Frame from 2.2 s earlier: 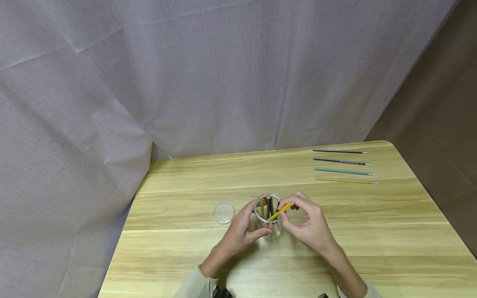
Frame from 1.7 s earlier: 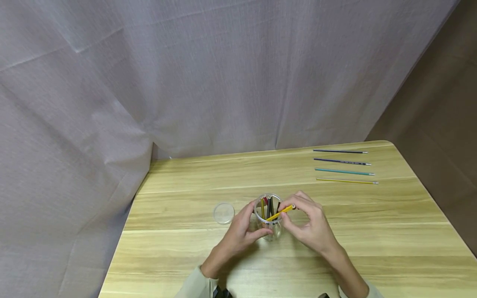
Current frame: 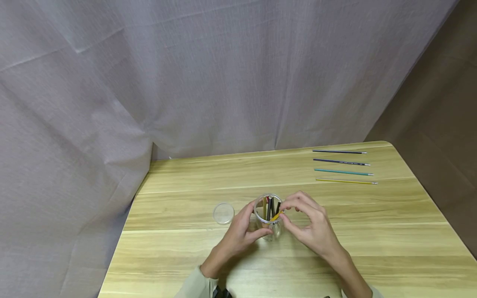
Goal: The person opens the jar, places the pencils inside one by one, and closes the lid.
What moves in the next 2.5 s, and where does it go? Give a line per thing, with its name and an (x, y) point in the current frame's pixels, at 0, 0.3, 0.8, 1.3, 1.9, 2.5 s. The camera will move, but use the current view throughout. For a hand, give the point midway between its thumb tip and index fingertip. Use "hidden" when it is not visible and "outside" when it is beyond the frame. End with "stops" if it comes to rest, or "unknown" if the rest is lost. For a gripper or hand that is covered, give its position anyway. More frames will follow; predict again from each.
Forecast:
right hand: (288, 212) (287, 213) (294, 213) (296, 213) (313, 199) unknown

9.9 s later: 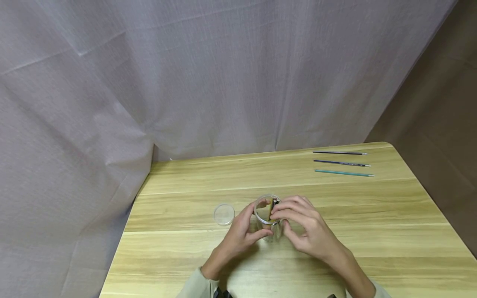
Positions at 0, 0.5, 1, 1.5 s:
right hand: (287, 219) (299, 212) (319, 204) unknown

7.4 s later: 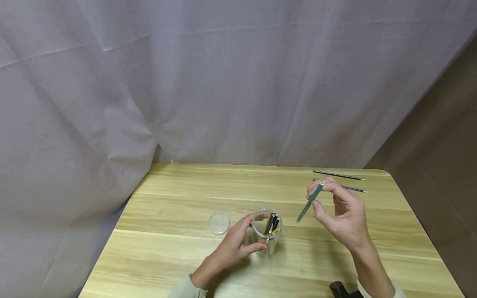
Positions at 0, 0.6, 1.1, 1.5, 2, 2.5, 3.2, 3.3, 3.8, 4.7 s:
teal pencil: (309, 204) (304, 204) (294, 207) (281, 210) (272, 220) (270, 228) (265, 233) (265, 233) (265, 233) hidden
right hand: (319, 198) (317, 198) (307, 201) (295, 206) (285, 219) (283, 227) (285, 232) (286, 232) (298, 224) unknown

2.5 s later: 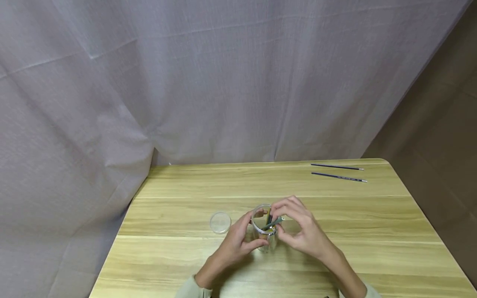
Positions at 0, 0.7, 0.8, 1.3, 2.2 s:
right hand: (283, 223) (286, 228) (286, 227) (298, 218) unknown

